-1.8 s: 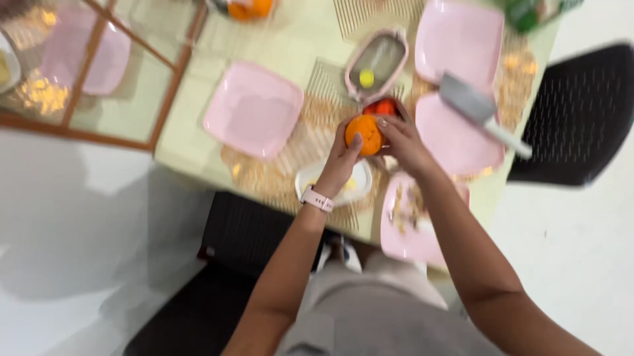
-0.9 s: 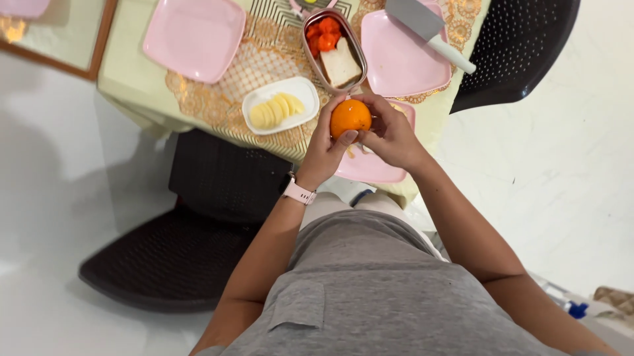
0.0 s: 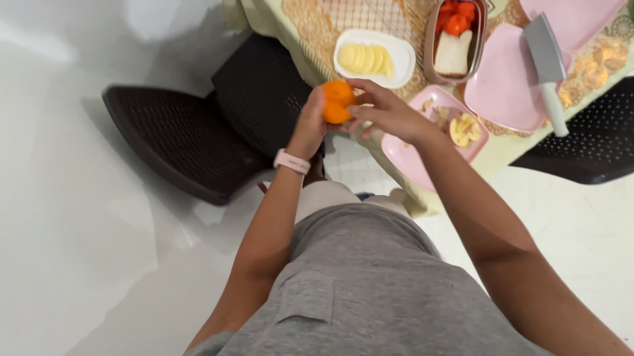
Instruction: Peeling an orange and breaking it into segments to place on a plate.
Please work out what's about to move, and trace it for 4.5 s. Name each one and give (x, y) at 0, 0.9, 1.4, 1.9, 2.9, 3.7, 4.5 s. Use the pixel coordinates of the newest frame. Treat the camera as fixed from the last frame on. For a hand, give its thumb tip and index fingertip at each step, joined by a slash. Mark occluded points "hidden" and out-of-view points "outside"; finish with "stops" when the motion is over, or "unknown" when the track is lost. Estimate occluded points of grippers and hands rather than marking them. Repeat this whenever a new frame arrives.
orange: (337, 102) (290, 39) (302, 45) (341, 34) (347, 28) (348, 20) (426, 127)
left hand: (318, 91)/(338, 86) (289, 38)/(275, 14) (309, 46)/(295, 32) (344, 33)/(334, 19) (342, 18)/(340, 17) (334, 0)/(346, 13) (424, 122)/(422, 123)
right hand: (353, 110)/(348, 83) (303, 59)/(309, 19) (310, 56)/(313, 26) (349, 43)/(348, 20) (355, 33)/(358, 16) (375, 26)/(371, 29) (438, 131)/(448, 119)

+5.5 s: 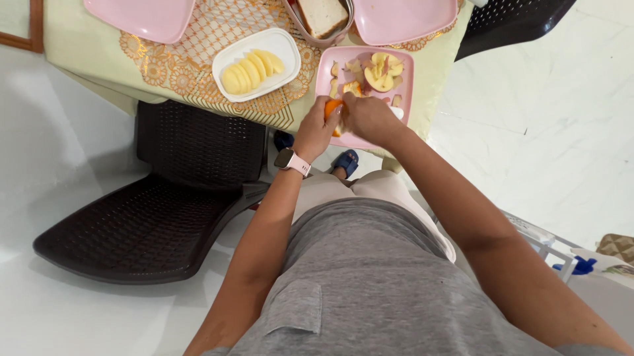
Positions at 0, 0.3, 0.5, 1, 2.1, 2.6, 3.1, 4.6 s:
orange: (335, 115) (336, 113) (334, 113) (324, 122) (324, 113) (325, 114) (325, 108) (317, 115)
left hand: (338, 110)/(332, 104) (335, 106)/(329, 98) (333, 106)/(327, 98) (322, 116)/(319, 109) (308, 105)/(315, 104) (308, 104)/(314, 106) (336, 108)/(329, 101) (322, 109)/(321, 103)
right hand: (346, 116)/(352, 106) (343, 112)/(344, 96) (346, 106)/(345, 97) (341, 103)/(346, 106) (336, 104)/(337, 111) (338, 105)/(340, 110) (341, 105)/(344, 104) (329, 114)/(327, 107)

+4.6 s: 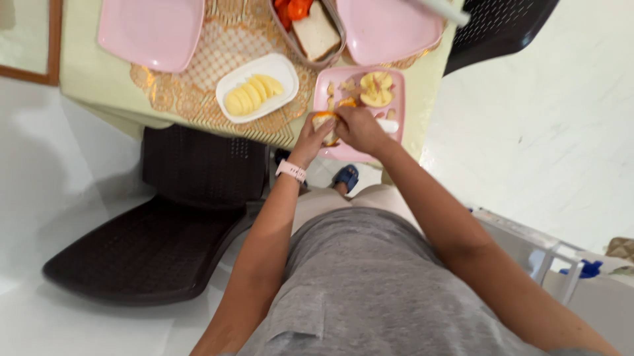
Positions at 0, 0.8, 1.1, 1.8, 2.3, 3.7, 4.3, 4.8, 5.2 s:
orange: (326, 127) (335, 126) (338, 128) (324, 120) (333, 122) (331, 126) (341, 134) (329, 130) (332, 119)
left hand: (330, 121)/(329, 116) (341, 124)/(340, 116) (339, 122)/(343, 113) (326, 118)/(319, 104) (331, 116)/(329, 114) (329, 122)/(326, 117) (345, 134)/(347, 127) (332, 133)/(325, 124) (333, 122)/(326, 121)
right hand: (338, 125)/(336, 119) (349, 126)/(347, 122) (358, 118)/(353, 118) (363, 121)/(358, 111) (345, 114)/(348, 109) (339, 127)/(338, 111) (354, 104)/(353, 101) (358, 109)/(366, 103) (342, 124)/(345, 112)

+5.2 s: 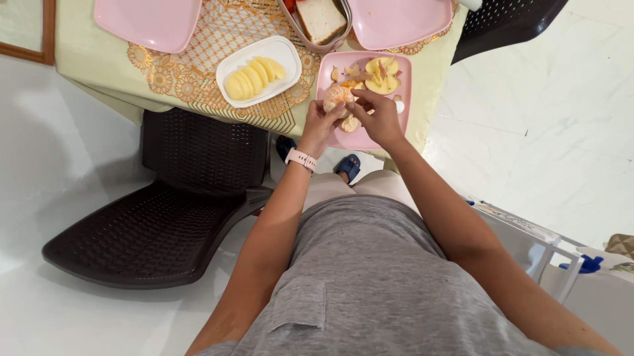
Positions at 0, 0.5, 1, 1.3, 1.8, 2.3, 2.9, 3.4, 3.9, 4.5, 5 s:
orange: (338, 100) (337, 100) (337, 102) (347, 99) (345, 100) (346, 101) (349, 101) (350, 102) (324, 106) (332, 107) (335, 100)
left hand: (339, 104)/(331, 103) (351, 111)/(333, 98) (350, 113)/(333, 97) (340, 102)/(342, 96) (345, 98)/(346, 95) (350, 100)/(340, 88) (345, 98)/(345, 83) (328, 101)/(336, 97) (320, 104)/(315, 100) (336, 109)/(330, 97) (322, 96)/(334, 96)
right hand: (349, 105)/(352, 93) (353, 101)/(353, 92) (354, 98)/(354, 90) (353, 97)/(357, 83) (352, 94)/(353, 89) (352, 97)/(351, 90) (358, 94)/(356, 88) (369, 94)/(361, 93) (367, 128)/(369, 110) (350, 110)/(346, 94) (347, 98)/(346, 94)

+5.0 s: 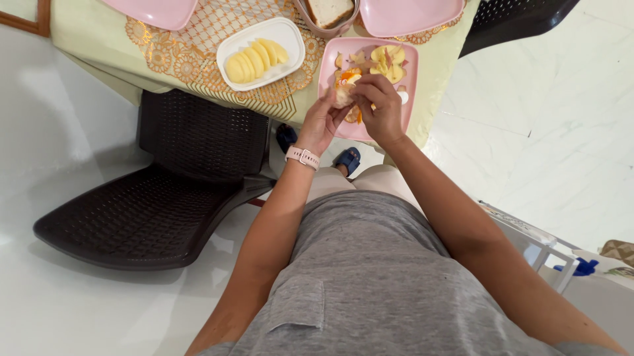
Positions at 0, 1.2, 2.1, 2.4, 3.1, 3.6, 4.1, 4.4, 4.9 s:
left hand: (329, 91)/(341, 90) (341, 97)/(334, 72) (341, 99)/(335, 72) (343, 98)/(335, 76) (343, 100)/(339, 80) (349, 102)/(345, 83) (348, 98)/(340, 84) (349, 98)/(342, 91) (336, 100)/(341, 90)
right hand: (355, 94)/(355, 89) (359, 93)/(359, 88) (365, 91)/(365, 87) (360, 93)/(361, 89) (378, 99)/(369, 91) (359, 100)/(361, 95) (369, 93)/(369, 91) (361, 96)/(363, 93) (368, 96)/(371, 93)

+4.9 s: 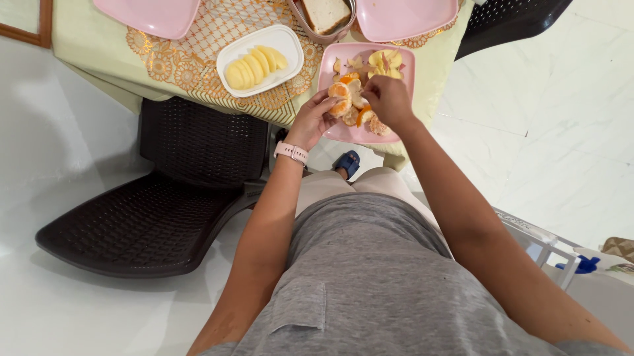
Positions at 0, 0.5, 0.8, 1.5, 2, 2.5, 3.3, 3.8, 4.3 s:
left hand: (333, 99)/(337, 90) (338, 107)/(333, 80) (343, 103)/(331, 84) (347, 103)/(337, 81) (341, 102)/(336, 84) (338, 101)/(327, 88) (331, 103)/(320, 91) (336, 105)/(328, 92) (339, 104)/(331, 94)
right hand: (364, 94)/(367, 92) (359, 99)/(359, 92) (360, 96)/(360, 91) (352, 90)/(356, 78) (360, 90)/(355, 85) (361, 88)/(361, 90) (364, 100)/(359, 94) (350, 103)/(352, 96) (354, 94)/(356, 94)

